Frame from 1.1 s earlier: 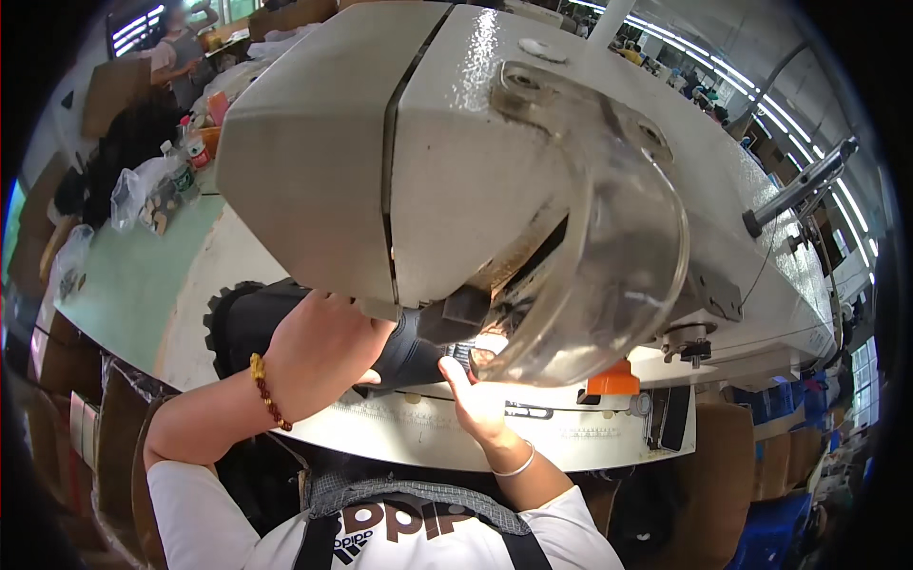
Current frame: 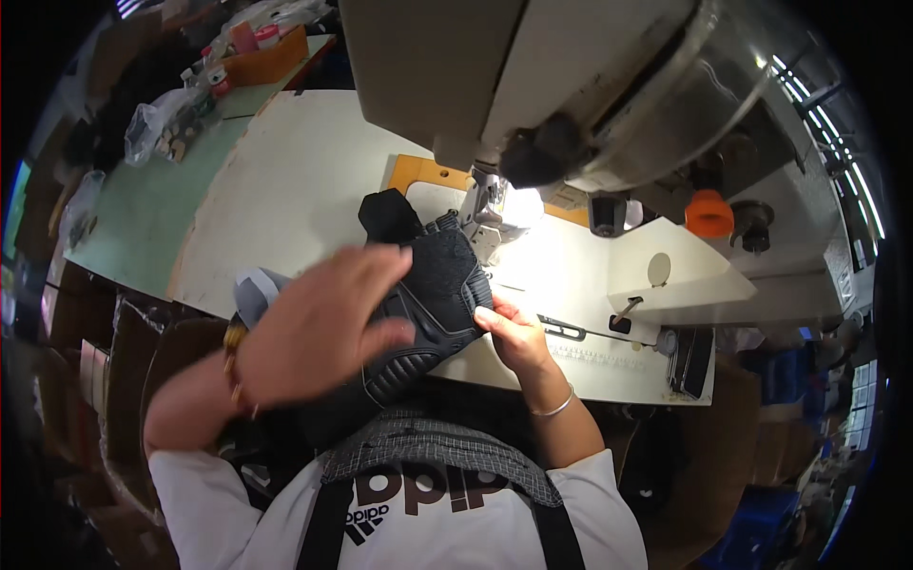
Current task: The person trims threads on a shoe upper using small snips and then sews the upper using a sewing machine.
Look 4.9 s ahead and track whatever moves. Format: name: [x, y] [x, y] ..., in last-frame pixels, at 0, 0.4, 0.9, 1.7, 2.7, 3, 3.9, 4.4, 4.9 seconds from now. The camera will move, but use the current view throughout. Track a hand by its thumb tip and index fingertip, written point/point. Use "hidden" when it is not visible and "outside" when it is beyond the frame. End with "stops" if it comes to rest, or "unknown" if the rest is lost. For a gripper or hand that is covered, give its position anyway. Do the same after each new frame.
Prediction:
left hand: [400, 364]/[409, 280] [468, 262]/[458, 234] [471, 272]/[460, 243] [479, 293]/[464, 247] [483, 297]/[469, 252] [485, 303]/[471, 259] stops
right hand: [478, 314]/[459, 287] [471, 322]/[453, 299] [473, 334]/[454, 308] [475, 349]/[462, 335] [483, 363]/[463, 332] [479, 348]/[467, 344] [476, 346]/[461, 322] [474, 346]/[459, 325] [482, 370]/[458, 324]

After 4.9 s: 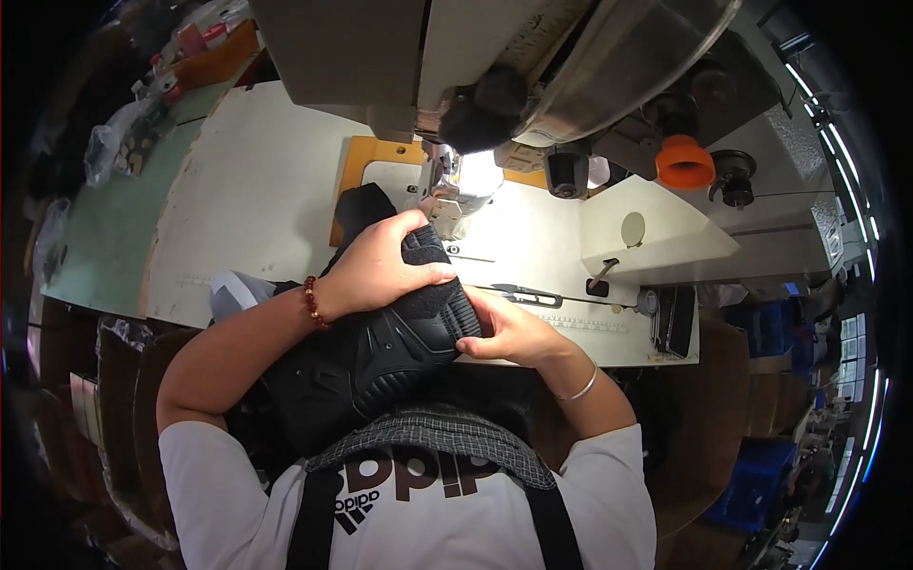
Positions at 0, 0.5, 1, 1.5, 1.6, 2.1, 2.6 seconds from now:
right hand: [456, 350]/[427, 304] [451, 341]/[434, 323] [449, 337]/[428, 318] [450, 336]/[431, 317] [454, 344]/[433, 320] [445, 329]/[431, 323] [459, 348]/[429, 318]

